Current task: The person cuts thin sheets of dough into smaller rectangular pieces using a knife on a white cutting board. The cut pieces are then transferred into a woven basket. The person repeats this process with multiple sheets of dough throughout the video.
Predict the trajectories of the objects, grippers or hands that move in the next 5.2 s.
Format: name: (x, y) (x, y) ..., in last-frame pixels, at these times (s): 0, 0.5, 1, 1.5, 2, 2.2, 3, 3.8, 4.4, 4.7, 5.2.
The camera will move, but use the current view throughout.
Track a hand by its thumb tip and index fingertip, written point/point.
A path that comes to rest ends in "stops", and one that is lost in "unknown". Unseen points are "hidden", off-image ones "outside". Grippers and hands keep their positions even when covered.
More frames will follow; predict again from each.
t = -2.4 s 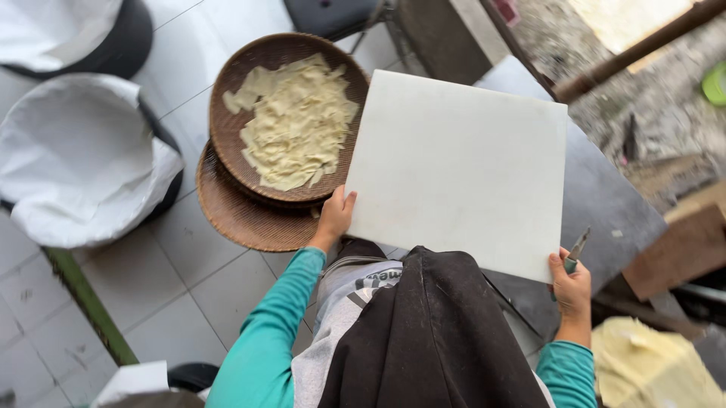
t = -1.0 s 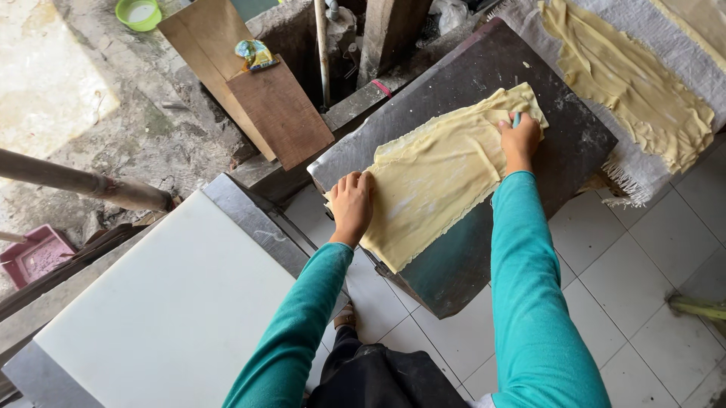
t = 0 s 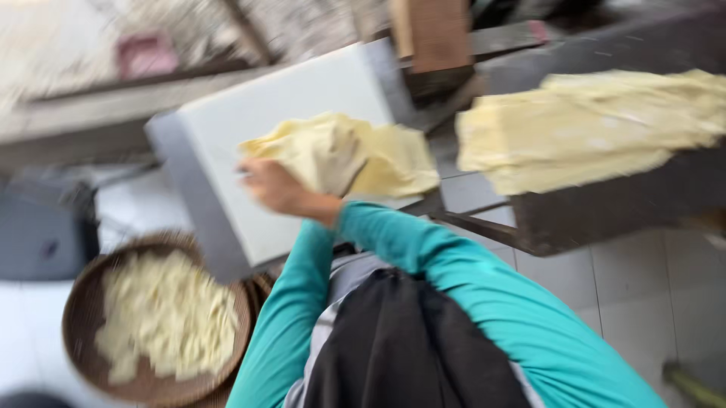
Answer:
knife with teal handle: (487, 157) (421, 175) (384, 171) (398, 79) (360, 144) (308, 155) (354, 196) (388, 205) (288, 216) (410, 178) (328, 225)
wide thin dough sheet: (340, 156) (323, 200) (305, 206) (292, 160) (307, 175) (318, 177) (324, 147) (323, 179) (307, 178) stops
left hand: (334, 174)/(339, 172) (262, 209)/(256, 210) (217, 261)/(225, 247) (172, 216)/(163, 205) (244, 236)/(219, 221) (285, 179)/(279, 156) (295, 109)/(286, 102) (290, 203)/(286, 200) (297, 246)/(277, 206) (300, 245)/(281, 203) (294, 256)/(279, 206)
right hand: (242, 181)/(238, 172) (404, 183)/(423, 176) (370, 185)/(393, 178) (388, 96)/(402, 92) (364, 153)/(366, 143) (313, 163)/(312, 152) (346, 209)/(358, 198) (388, 216)/(393, 209) (308, 210)/(289, 214) (422, 181)/(402, 177) (353, 222)/(333, 223)

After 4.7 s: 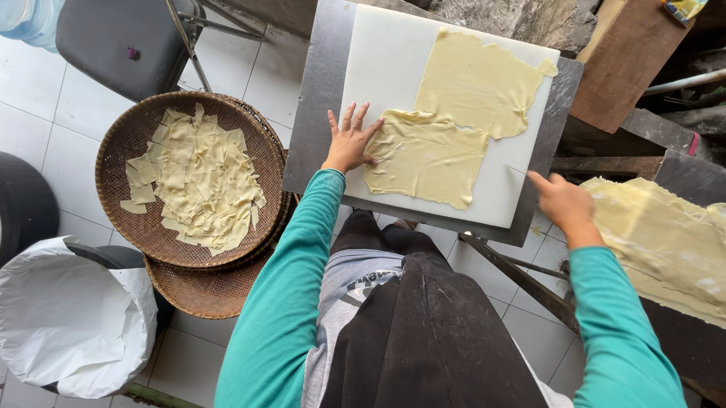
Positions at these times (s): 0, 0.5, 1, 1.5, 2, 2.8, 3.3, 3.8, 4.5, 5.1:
knife with teal handle: (524, 175) (416, 169) (408, 112) (436, 181) (441, 218) (445, 188) (465, 140) (457, 66) (449, 93) (450, 42)
left hand: (375, 170)/(384, 120) (364, 177)/(381, 122) (398, 136)/(397, 107) (416, 138)/(415, 107) (444, 150)/(448, 122) (380, 179)/(376, 163) (379, 147)/(373, 119) (422, 97)/(437, 39) (411, 109)/(432, 40) (435, 71)/(441, 40)
right hand: (534, 185)/(516, 169) (442, 181)/(423, 170) (407, 138)/(418, 113) (429, 199)/(441, 178) (430, 234)/(446, 212) (428, 188)/(446, 179) (458, 146)/(465, 132) (477, 70)/(467, 66) (468, 105)/(459, 96) (442, 64)/(459, 47)

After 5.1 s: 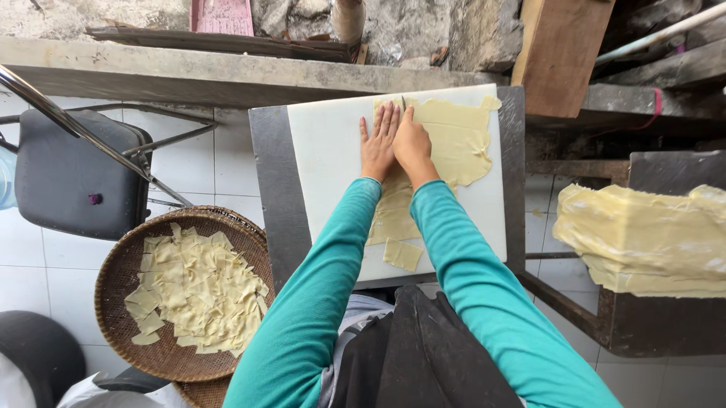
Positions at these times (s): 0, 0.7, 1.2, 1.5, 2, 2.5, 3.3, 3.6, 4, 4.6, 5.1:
white cutting board: (399, 184) (399, 184) (399, 184) (399, 184) (399, 184) (394, 213) (201, 336) (254, 356) (369, 288) (385, 242) hidden
knife with teal handle: (404, 108) (456, 102) (474, 193) (546, 231) (684, 344) hidden hidden hidden hidden hidden hidden
wide thin dough sheet: (437, 170) (437, 170) (437, 170) (437, 170) (437, 170) (409, 213) (178, 313) (140, 323) hidden hidden hidden
woven basket with dough pieces: (187, 295) (187, 295) (187, 295) (187, 295) (187, 295) (187, 295) (187, 295) (187, 295) (187, 295) (181, 303) (234, 284)
left hand: (396, 133)/(395, 107) (441, 118)/(441, 90) (418, 125)/(410, 101) (312, 246)/(289, 250) (310, 243)/(294, 249) (308, 247)/(298, 254) outside/(190, 401) outside (296, 340)/(292, 332) (268, 322)/(258, 323) (229, 376)/(222, 384)
right hand: (402, 128)/(413, 109) (454, 119)/(466, 99) (465, 206)/(477, 188) (546, 224)/(555, 224) (657, 290)/(676, 284) (477, 239)/(485, 236) (271, 243)/(282, 245) (326, 269)/(334, 267) (491, 273)/(499, 285) (370, 258)/(368, 251) (276, 252)/(283, 236)

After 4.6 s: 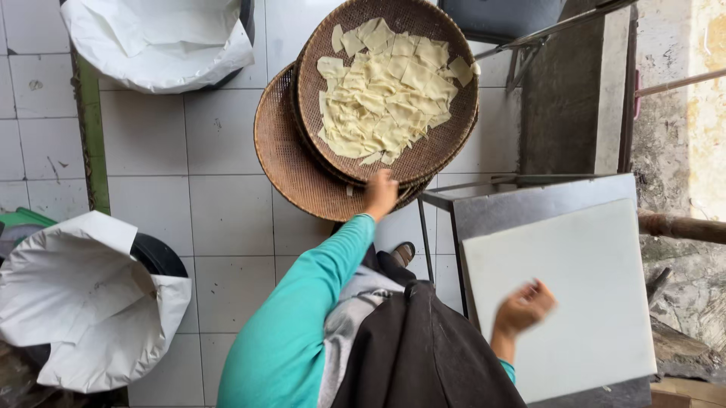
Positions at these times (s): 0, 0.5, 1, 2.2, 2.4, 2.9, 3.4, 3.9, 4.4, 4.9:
woven basket with dough pieces: (387, 91) (394, 134) (380, 166) outside outside outside outside outside outside outside
left hand: (396, 183)/(391, 173) (307, 146)/(296, 140) (288, 198)/(278, 196) outside outside outside outside outside outside outside
right hand: (529, 286)/(535, 283) (450, 175)/(466, 179) (451, 171)/(456, 177) outside outside outside outside outside outside outside

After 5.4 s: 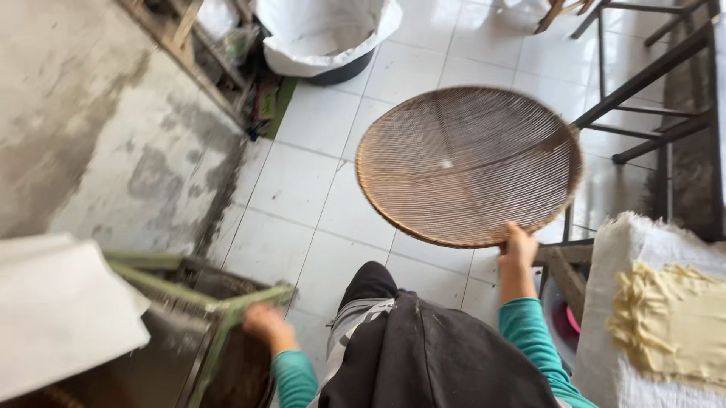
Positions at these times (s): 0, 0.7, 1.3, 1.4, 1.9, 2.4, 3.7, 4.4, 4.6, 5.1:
empty woven basket: (468, 167) (512, 94) outside outside outside (712, 22) stops
left hand: (249, 315)/(256, 301) (451, 135)/(451, 135) (589, 39)/(580, 28) (613, 26)/(602, 13) outside outside outside outside outside outside
right hand: (511, 219)/(517, 216) (552, 253)/(561, 255) outside outside (723, 331)/outside outside outside outside outside outside

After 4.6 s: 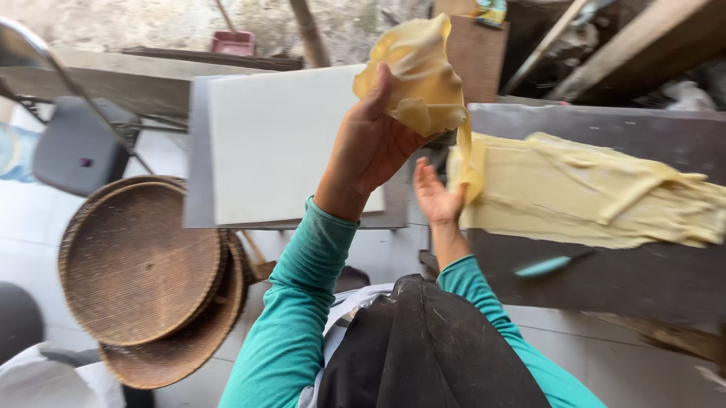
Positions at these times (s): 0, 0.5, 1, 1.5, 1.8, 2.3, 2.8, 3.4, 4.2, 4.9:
knife with teal handle: (552, 264) (552, 264) (549, 255) (468, 220) (311, 165) (325, 234) (417, 188) (427, 177) (328, 149) (246, 192)
narrow thin dough sheet: (425, 91) (247, 136) (288, 175) (277, 165) (291, 166) (276, 161) (242, 174) (242, 174) (275, 190) (311, 186)
left hand: (376, 70)/(427, 64) (154, 129)/(179, 115) (176, 181)/(184, 178) (282, 158)/(280, 139) (316, 158)/(314, 149) (327, 163)/(324, 154) (434, 169)/(448, 160) (371, 200)/(376, 177) (335, 206)/(335, 201) (263, 216)/(256, 185)
right hand: (472, 174)/(437, 164) (382, 156)/(381, 160) (512, 246)/(538, 251) (462, 226)/(468, 229) (322, 189)/(329, 171) (324, 246)/(337, 241) (414, 181)/(431, 184) (425, 180)/(429, 175) (343, 166)/(349, 162) (282, 198)/(259, 195)

